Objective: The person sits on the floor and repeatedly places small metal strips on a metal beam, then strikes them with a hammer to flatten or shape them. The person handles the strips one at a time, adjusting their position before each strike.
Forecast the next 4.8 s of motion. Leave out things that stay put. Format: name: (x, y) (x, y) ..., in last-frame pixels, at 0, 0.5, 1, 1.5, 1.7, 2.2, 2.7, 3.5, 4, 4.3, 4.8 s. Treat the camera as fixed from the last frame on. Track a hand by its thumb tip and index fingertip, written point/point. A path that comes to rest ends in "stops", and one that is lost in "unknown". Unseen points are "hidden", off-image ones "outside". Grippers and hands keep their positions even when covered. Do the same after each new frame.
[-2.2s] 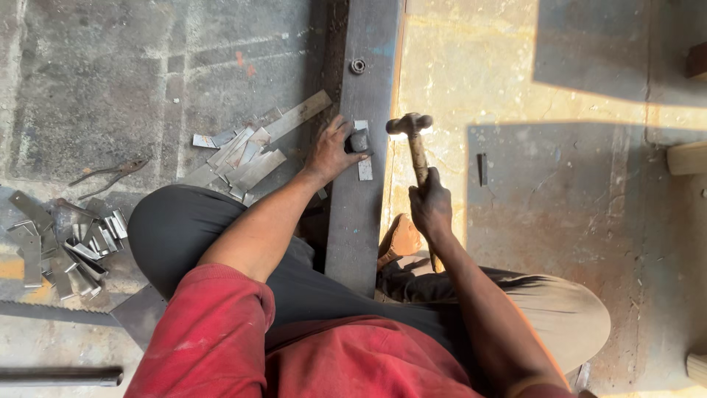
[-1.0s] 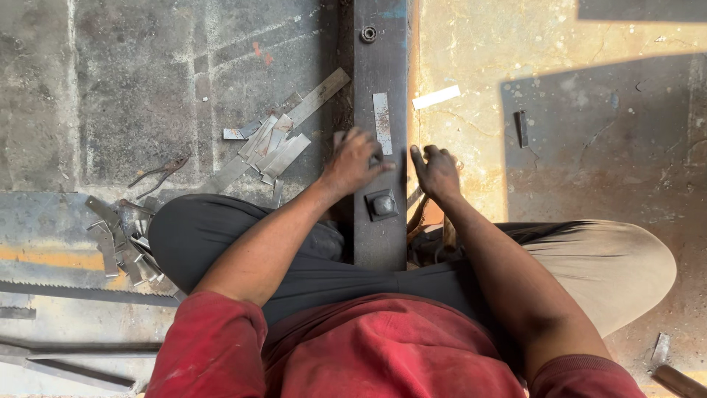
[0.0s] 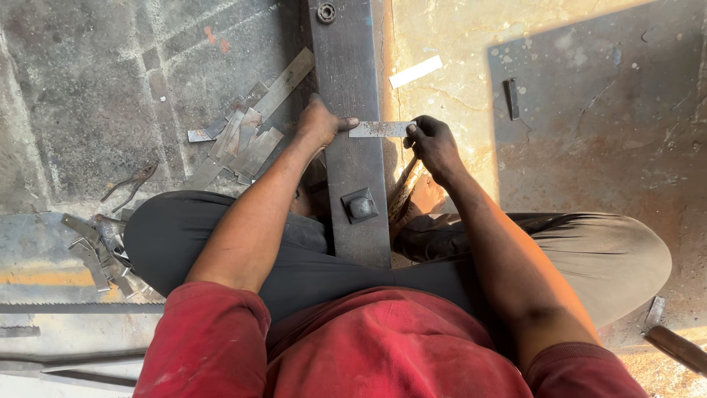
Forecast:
ball-peen hammer with wooden handle: (407, 177) (407, 177) (407, 177) hidden hidden hidden hidden (417, 174) (436, 120) (590, 114) (472, 117)
square steel flatter block with domed top: (359, 206) (359, 206) (359, 206) (359, 206) (359, 206) (359, 206) (359, 206) (369, 213) (356, 97) stops
small rust-speckled metal strip: (381, 129) (378, 130) (405, 79) stops
small silver metal strip: hidden hidden hidden (268, 131) (268, 131) (276, 125) (344, 95) (346, 123) stops
left hand: (356, 120)/(328, 104) (355, 122)/(319, 103) (266, 71)/(267, 84) (251, 129)/(255, 131) (261, 147)/(256, 142) (280, 145)/(265, 136) (358, 118)/(329, 104) (374, 222)/(379, 204) (367, 113)/(355, 78) (367, 116)/(356, 80) (365, 119)/(350, 79)
right hand: (411, 126)/(406, 136) (408, 124)/(403, 136) (401, 132)/(395, 141) (357, 119)/(387, 101) (353, 118)/(385, 102) (352, 118)/(387, 105) (366, 119)/(393, 101) (410, 180)/(418, 168) (425, 150)/(436, 132) (475, 120)/(503, 107) (426, 118)/(431, 131)

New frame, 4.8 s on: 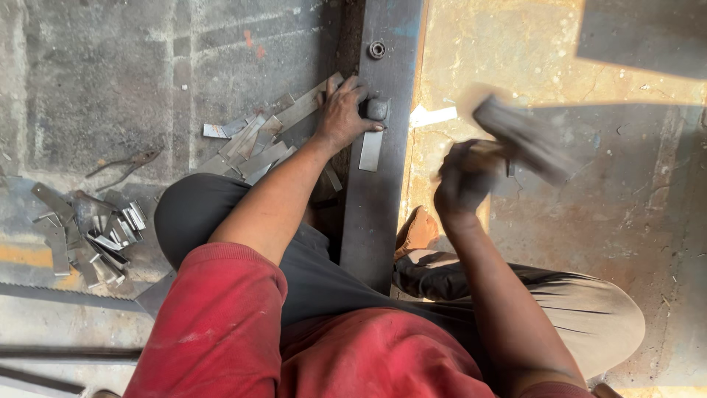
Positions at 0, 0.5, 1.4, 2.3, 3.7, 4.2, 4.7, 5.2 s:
ball-peen hammer with wooden handle: (495, 153) (676, 209) (422, 165) (408, 201) stops
square steel flatter block with domed top: (377, 109) (377, 122) (373, 148) (370, 217) stops
small metal strip with one rusty side: hidden hidden hidden hidden (291, 82) (352, 68) (395, 169) (403, 174)
left hand: (379, 137)/(371, 96) (381, 147)/(369, 109) (378, 170)/(365, 130) (366, 166)/(366, 137) (283, 99)/(293, 98) (314, 67)/(309, 45) (357, 166)/(357, 141) (360, 151)/(374, 137)
right hand: (456, 145)/(461, 158) (544, 168)/(564, 182) (428, 185)/(439, 175) (396, 158)/(403, 154) (382, 129)/(404, 141) (401, 127)/(437, 114) (400, 131)/(395, 141) (426, 133)/(409, 153)

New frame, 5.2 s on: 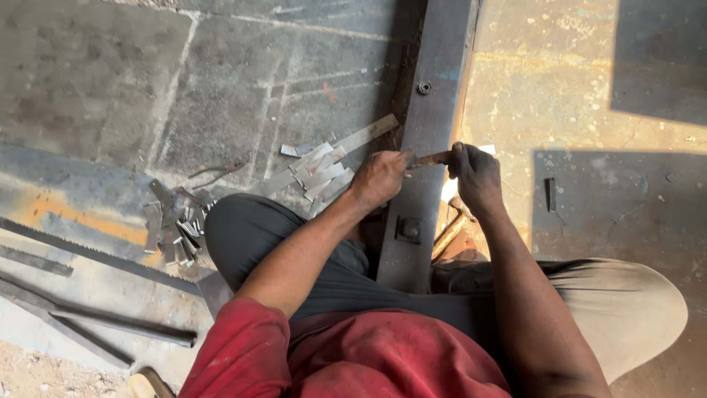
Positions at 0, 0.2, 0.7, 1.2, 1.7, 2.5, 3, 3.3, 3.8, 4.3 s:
ball-peen hammer with wooden handle: (451, 232) (451, 232) (451, 232) (451, 232) (451, 232) (448, 251) (470, 230) (517, 138) (605, 143) (510, 153)
square steel flatter block with domed top: (409, 229) (409, 229) (409, 229) (409, 229) (411, 228) (416, 155) (414, 158) (418, 158) stops
small metal strip with one rusty side: (432, 159) (431, 155) (417, 159) (414, 166) (402, 158) stops
left hand: (401, 161)/(413, 150) (400, 167)/(408, 151) (404, 176)/(403, 161) (406, 218)/(399, 200) (413, 244)/(413, 217) (420, 173)/(415, 148) (420, 174)/(407, 140) (423, 173)/(407, 136) (423, 178)/(411, 148) (429, 176)/(417, 149)
right hand: (457, 142)/(444, 163) (454, 141)/(443, 162) (454, 143)/(441, 165) (421, 178)/(429, 164) (429, 175)/(438, 171) (438, 233)/(446, 244) (461, 213)/(473, 190) (482, 173)/(501, 151) (522, 172)/(529, 168) (482, 189)/(489, 187)

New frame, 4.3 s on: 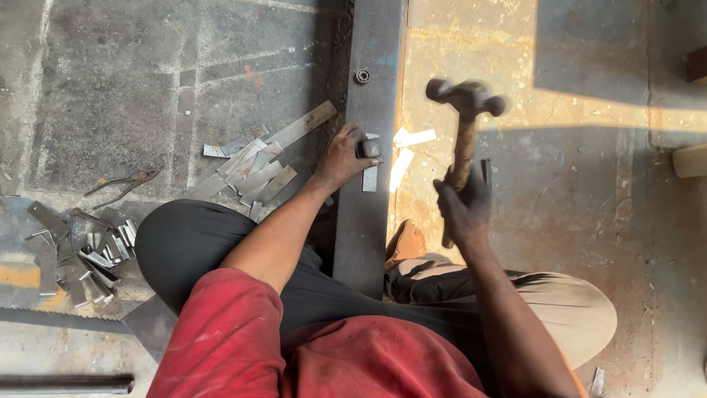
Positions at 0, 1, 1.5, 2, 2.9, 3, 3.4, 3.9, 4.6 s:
ball-peen hammer with wooden handle: (464, 149) (452, 185) (424, 202) (406, 248) stops
square steel flatter block with domed top: (370, 148) (369, 169) (358, 209) (354, 242) stops
small metal strip with one rusty side: (370, 165) (370, 165) (370, 165) (392, 163) (372, 166) (372, 168) (400, 150) (400, 160) (400, 160)
left hand: (378, 166)/(363, 137) (370, 187)/(361, 153) (347, 223)/(362, 194) (343, 216)/(341, 208) (354, 159)/(338, 160) (355, 159)/(339, 158) (277, 116)/(266, 117) (254, 175)/(258, 175) (282, 182)/(272, 184)
right hand: (437, 184)/(444, 182) (432, 191)/(435, 193) (414, 212)/(418, 212) (371, 183)/(393, 191) (372, 193)/(382, 191) (372, 191)/(382, 191) (398, 177)/(392, 188) (355, 193)/(371, 203) (367, 184)/(379, 198)

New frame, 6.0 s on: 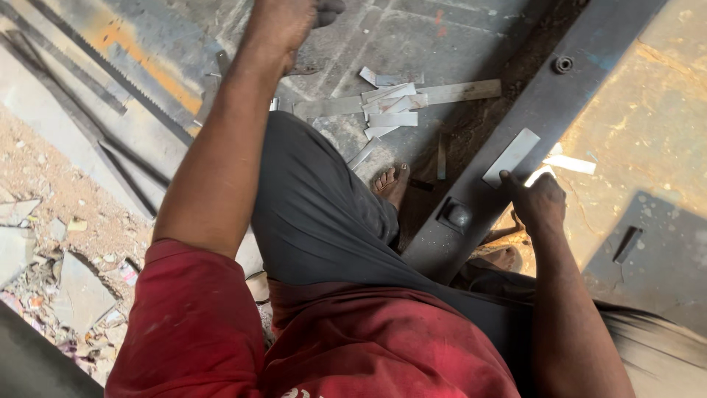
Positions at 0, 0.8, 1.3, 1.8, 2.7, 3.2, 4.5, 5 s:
ball-peen hammer with wooden handle: (499, 233) (499, 233) (499, 233) (499, 233) (499, 233) (499, 233) (519, 242) (561, 256)
square steel flatter block with domed top: (456, 214) (456, 214) (456, 214) (456, 214) (456, 214) (456, 214) (484, 229) (542, 158)
small silver metal strip: (511, 158) (528, 159) (539, 160) stops
thin dark steel punch: hidden hidden hidden hidden (333, 55) (344, 10) (484, 113) (484, 113)
left hand: outside/(332, 1) (248, 141)/(250, 136) unknown
right hand: (504, 178)/(531, 197) (498, 209)/(506, 201) (509, 226)/(514, 221) (526, 227)/(527, 222) (506, 235)/(509, 236) (520, 229)/(533, 244) (485, 243)/(491, 252) (535, 251)/(535, 253)

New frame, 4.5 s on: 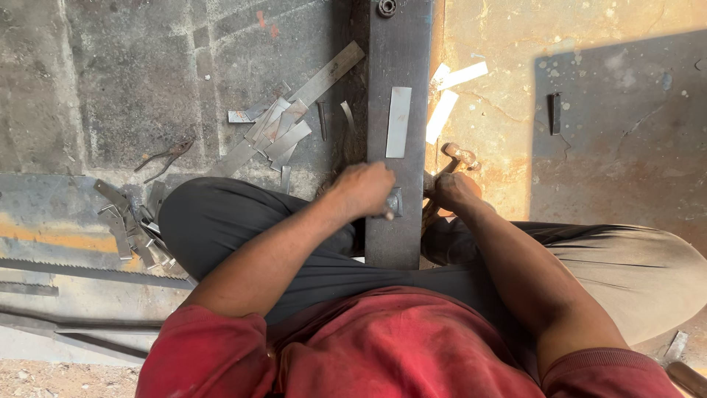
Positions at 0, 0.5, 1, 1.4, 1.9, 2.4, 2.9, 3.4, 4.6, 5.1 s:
ball-peen hammer with wooden handle: (444, 180) (475, 176) (639, 84) (459, 114) (478, 112) outside outside (498, 115) (452, 184) (452, 184)
square steel flatter block with domed top: (391, 202) (396, 112) (401, 87) (396, 92) (414, 92) (412, 105) (420, 114) (419, 126) (392, 208) (392, 208)
small silver metal strip: (398, 122) (398, 122) (398, 122) (398, 122) (398, 122) (398, 122) (398, 122) (398, 122) (442, 90) (471, 50)
left hand: (384, 217)/(373, 199) (397, 132)/(387, 100) (410, 111)/(392, 74) (406, 110)/(388, 74) (417, 115)/(397, 81) (412, 130)/(393, 89) (415, 142)/(394, 101) (416, 155)/(401, 113) (309, 90)/(298, 89) (297, 116)/(296, 115)
right hand: (426, 193)/(438, 196) (462, 178)/(466, 178) (524, 134)/(559, 115) (452, 153)/(460, 143) (469, 146)/(477, 134) (570, 135)/(579, 147) (557, 117)/(579, 109) (472, 162)/(483, 152) (448, 85)/(448, 94) (418, 77)/(438, 92)

